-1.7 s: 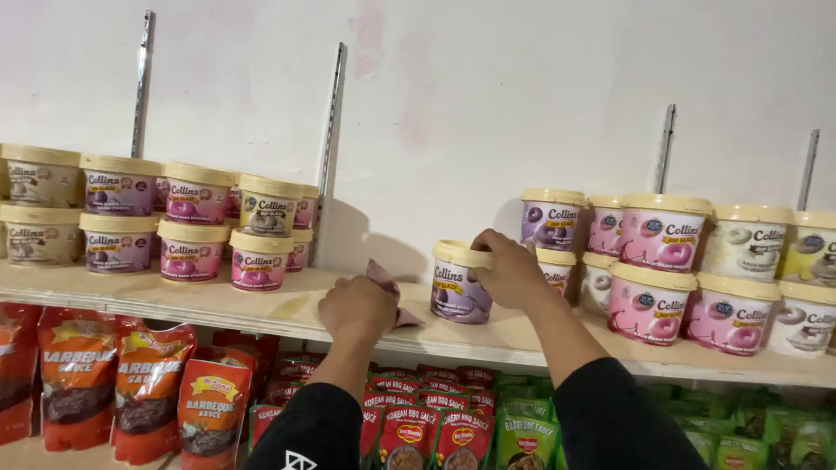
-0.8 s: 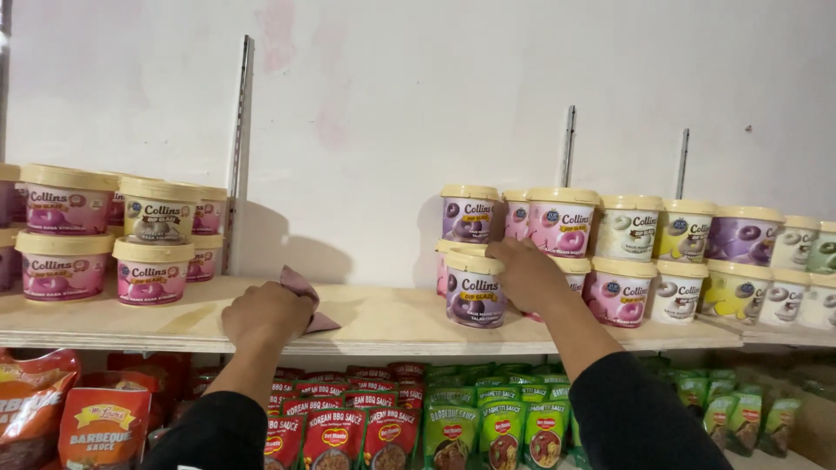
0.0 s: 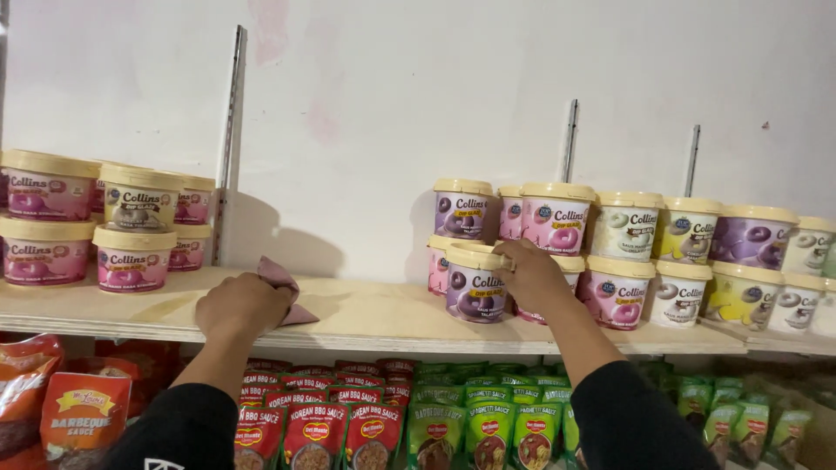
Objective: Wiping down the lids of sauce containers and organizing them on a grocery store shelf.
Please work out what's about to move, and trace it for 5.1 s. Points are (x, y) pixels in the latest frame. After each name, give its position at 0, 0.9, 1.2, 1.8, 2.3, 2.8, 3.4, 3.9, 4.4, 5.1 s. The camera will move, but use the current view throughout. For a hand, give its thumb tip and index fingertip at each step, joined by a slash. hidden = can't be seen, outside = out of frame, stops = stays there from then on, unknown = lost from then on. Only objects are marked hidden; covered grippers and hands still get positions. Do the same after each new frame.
mauve wiping cloth: (282, 290) (282, 287) (282, 287) (309, 291) (309, 303) (307, 301) (304, 306) (305, 310) (353, 288) (332, 228)
small cream Collins glaze tub: (138, 198) (138, 198) (138, 198) (138, 198) (138, 198) (138, 198) (138, 198) (123, 201) (250, 229) (302, 262)
left hand: (283, 296)/(260, 302) (283, 294)/(259, 299) (280, 292)/(260, 297) (289, 285)/(285, 267) (295, 302)/(294, 298) (293, 292)/(288, 299) (183, 213)/(151, 159) (172, 220)/(85, 169) (293, 255)/(249, 210) (329, 281)/(320, 243)
right hand: (495, 277)/(495, 254) (487, 270)/(488, 250) (482, 273)/(488, 241) (326, 319)/(339, 260) (304, 318)/(301, 288) (308, 313)/(321, 309) (311, 315)/(336, 310) (315, 321)/(335, 317) (361, 282)/(363, 288) (320, 258)/(313, 254)

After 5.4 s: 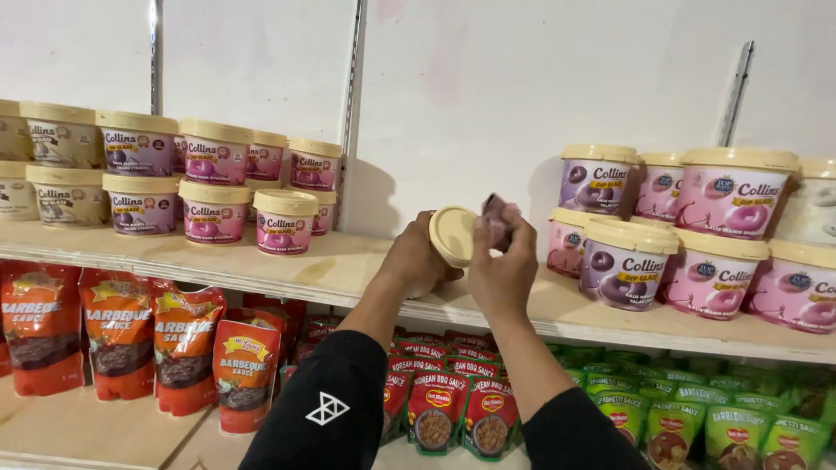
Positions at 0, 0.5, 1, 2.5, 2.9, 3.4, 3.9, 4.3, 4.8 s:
mauve wiping cloth: (498, 221) (463, 219) (448, 240) (471, 295) (454, 240) (428, 241) (447, 268) (442, 266) (418, 263)
small cream Collins glaze tub: (452, 239) (447, 244) (449, 239) (458, 243) (420, 220) (420, 222) (461, 235) (455, 234) (453, 265)
left hand: (459, 268)/(442, 224) (451, 266)/(444, 222) (448, 261)/(447, 220) (441, 233)/(456, 240) (449, 220)/(418, 225) (453, 206)/(405, 215) (456, 216)/(433, 210) (413, 229)/(424, 234) (414, 223)/(418, 238)
right hand: (480, 218)/(505, 213) (457, 241)/(463, 223) (446, 258)/(438, 241) (514, 208)/(457, 226) (434, 246)/(433, 261) (433, 259)/(431, 239) (446, 252)/(507, 220) (453, 239)/(488, 228) (429, 240)/(470, 214)

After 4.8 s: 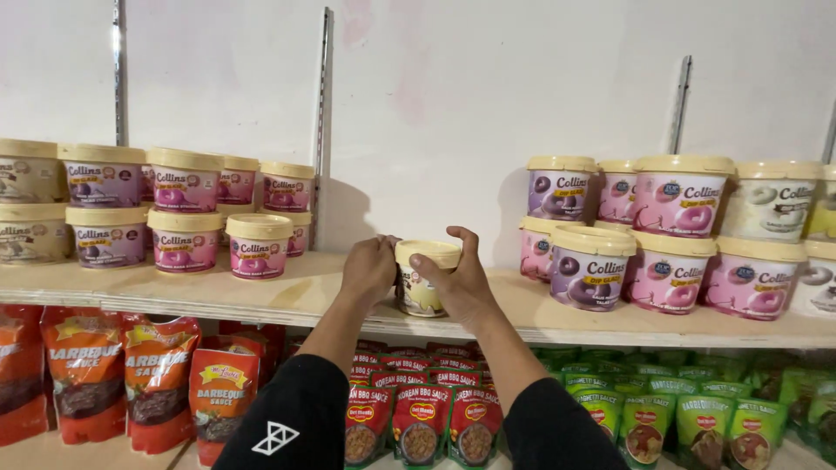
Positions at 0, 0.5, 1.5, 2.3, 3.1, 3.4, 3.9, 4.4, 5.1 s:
mauve wiping cloth: (395, 277) (413, 281) (431, 295) (428, 295) (429, 295) (427, 292) (349, 287) stops
small cream Collins glaze tub: (425, 278) (442, 278) (493, 268) (492, 264) (487, 262) (483, 260) (487, 252) stops
small pink Collins glaze tub: (287, 187) (287, 187) (287, 187) (287, 187) (287, 187) (287, 187) (287, 187) (267, 194) (355, 209)
left hand: (390, 239)/(395, 253) (395, 251)/(385, 261) (420, 267)/(409, 276) (406, 264)/(406, 272) (408, 267)/(402, 273) (414, 268)/(402, 272) (334, 279)/(324, 268) (330, 273)/(325, 276) (327, 273)/(321, 270)
right hand: (403, 255)/(443, 229) (456, 260)/(471, 248) (508, 262)/(505, 244) (504, 262)/(499, 246) (502, 262)/(495, 246) (485, 262)/(489, 242) (352, 242)/(361, 215) (290, 201)/(290, 156) (374, 216)/(376, 197)

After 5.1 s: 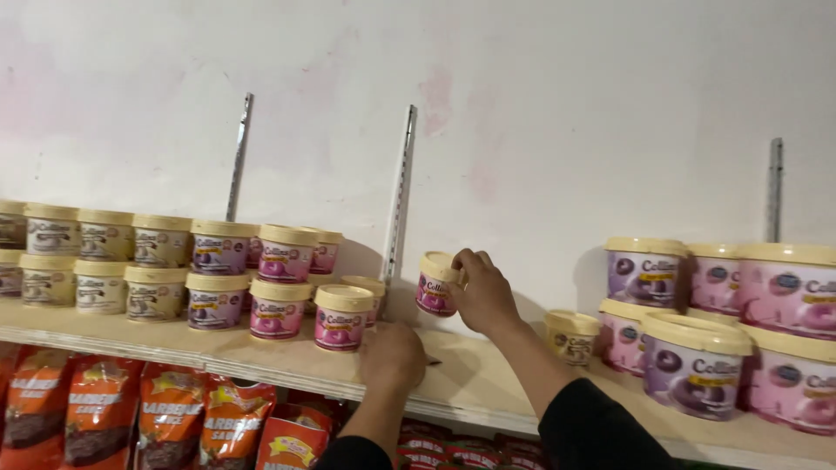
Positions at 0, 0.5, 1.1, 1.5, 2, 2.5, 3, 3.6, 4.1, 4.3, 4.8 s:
mauve wiping cloth: (432, 362) (454, 327) (533, 275) (483, 319) (498, 319) (519, 320) (533, 307) (525, 303) (527, 309) (512, 300) (507, 325)
small pink Collins glaze tub: (440, 283) (489, 345) (499, 342) (488, 341) (493, 339) (495, 345) (482, 327) (488, 322) (492, 326) (475, 318) (464, 321)
left hand: (405, 345)/(399, 340) (448, 316)/(442, 299) (529, 359)/(479, 323) (513, 372)/(479, 317) (528, 366)/(482, 318) (536, 362)/(481, 326) (520, 341)/(463, 332) (529, 345)/(505, 321) (508, 349)/(504, 328) (509, 342)/(491, 324) (485, 319)/(455, 317)
right hand: (455, 289)/(458, 270) (486, 353)/(493, 297) (501, 293)/(529, 267) (498, 332)/(471, 320) (512, 327)/(486, 312) (520, 328)/(511, 304) (546, 309)/(530, 283) (528, 323)/(509, 322) (524, 322)/(507, 323) (515, 330)/(502, 308) (515, 345)/(506, 327)

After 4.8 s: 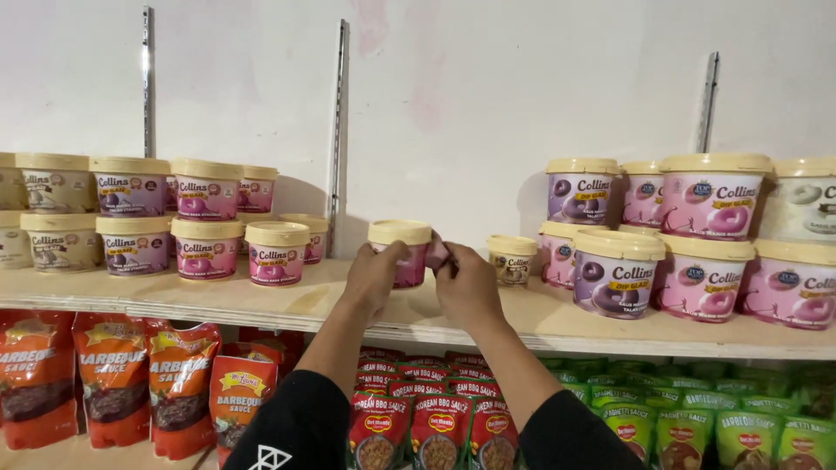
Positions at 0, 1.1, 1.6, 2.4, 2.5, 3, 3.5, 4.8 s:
mauve wiping cloth: (438, 252) (449, 303) (437, 295) (440, 289) (441, 290) (441, 289) (438, 287) (412, 293)
small pink Collins glaze tub: (401, 252) (454, 259) (492, 220) (506, 213) (507, 217) (503, 217) (501, 218) (492, 223)
left hand: (419, 249)/(395, 250) (449, 308)/(424, 257) (444, 305)/(440, 297) (432, 281)/(423, 289) (428, 283)/(422, 289) (423, 275)/(423, 289) (423, 279)/(422, 288) (299, 258)/(267, 213)
right hand: (444, 270)/(438, 254) (444, 257)/(483, 244) (482, 223)/(518, 201) (502, 211)/(530, 192) (505, 215)/(530, 198) (492, 230)/(531, 194) (483, 248)/(527, 218) (417, 299)/(407, 298)

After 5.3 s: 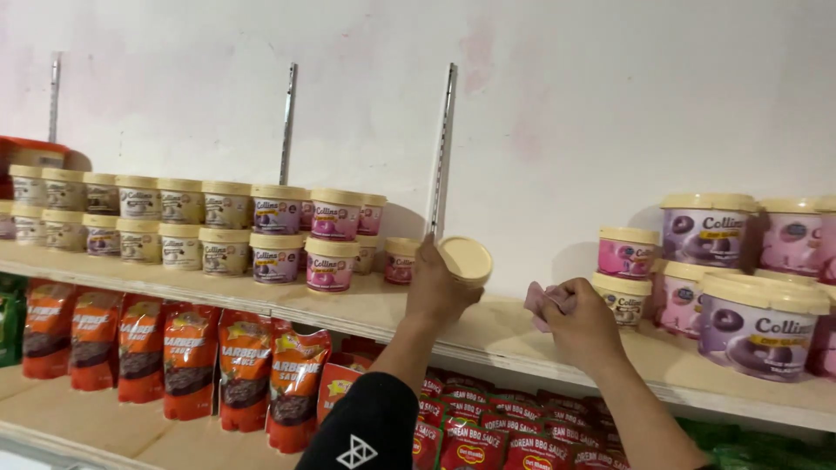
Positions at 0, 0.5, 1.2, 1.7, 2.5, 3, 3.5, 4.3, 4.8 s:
mauve wiping cloth: (547, 302) (552, 294) (579, 263) (527, 256) (574, 311) (530, 305) (533, 312) stops
small pink Collins glaze tub: (461, 265) (552, 277) (549, 280) (497, 256) (552, 270) (593, 305) (593, 305) (649, 313) (663, 312)
left hand: (475, 291)/(433, 238) (561, 333)/(542, 261) (570, 315)/(533, 260) (539, 236)/(505, 273) (567, 263)/(549, 276) (534, 267)/(540, 279) (535, 273)/(538, 282) stops
right hand: (537, 307)/(552, 301) (566, 304)/(549, 291) (582, 268)/(580, 265) (522, 294)/(520, 285) (585, 270)/(584, 254) (581, 306)/(600, 277) (585, 313)/(601, 274) (674, 313)/(669, 295) (684, 318)/(674, 286)

